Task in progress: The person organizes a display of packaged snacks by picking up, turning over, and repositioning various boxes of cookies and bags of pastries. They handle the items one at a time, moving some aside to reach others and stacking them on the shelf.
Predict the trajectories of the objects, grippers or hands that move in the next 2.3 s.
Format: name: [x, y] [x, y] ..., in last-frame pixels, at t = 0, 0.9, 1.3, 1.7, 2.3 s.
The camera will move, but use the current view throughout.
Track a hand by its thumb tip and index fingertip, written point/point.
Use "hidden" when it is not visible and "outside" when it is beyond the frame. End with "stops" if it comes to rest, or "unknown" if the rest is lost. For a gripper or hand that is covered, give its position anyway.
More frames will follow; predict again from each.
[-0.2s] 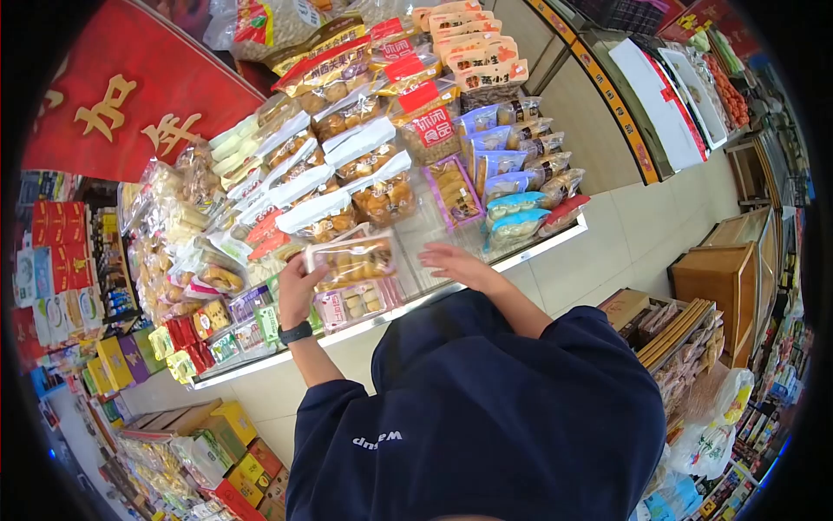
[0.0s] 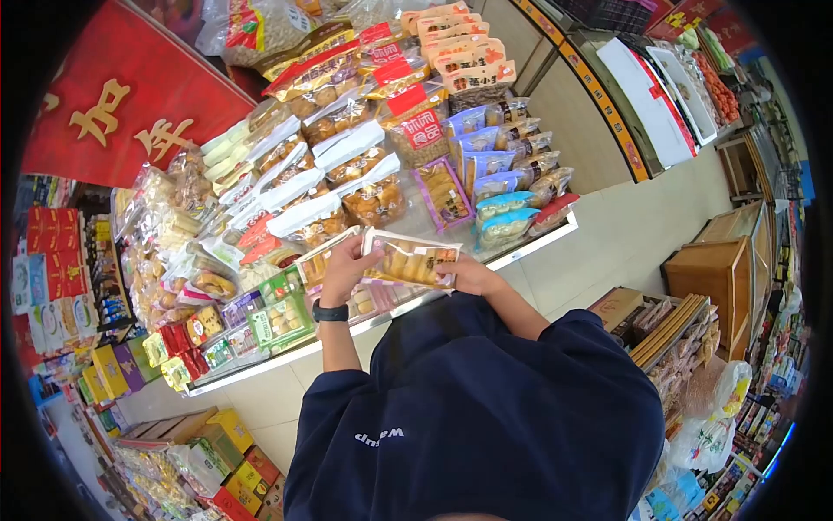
clear box of golden cookies: [413, 260] [441, 197] stops
clear box of golden cookies: [327, 258] [327, 258] [332, 263] [337, 263] [382, 255]
left hand: [377, 253]/[376, 238] [296, 275]/[295, 271] [303, 263]/[293, 263] [310, 266]/[299, 275] [330, 244]/[327, 235]
right hand: [437, 269]/[424, 255] [455, 204]/[451, 207] [433, 218]/[431, 221] [434, 225]/[429, 227] [411, 265]/[401, 242]

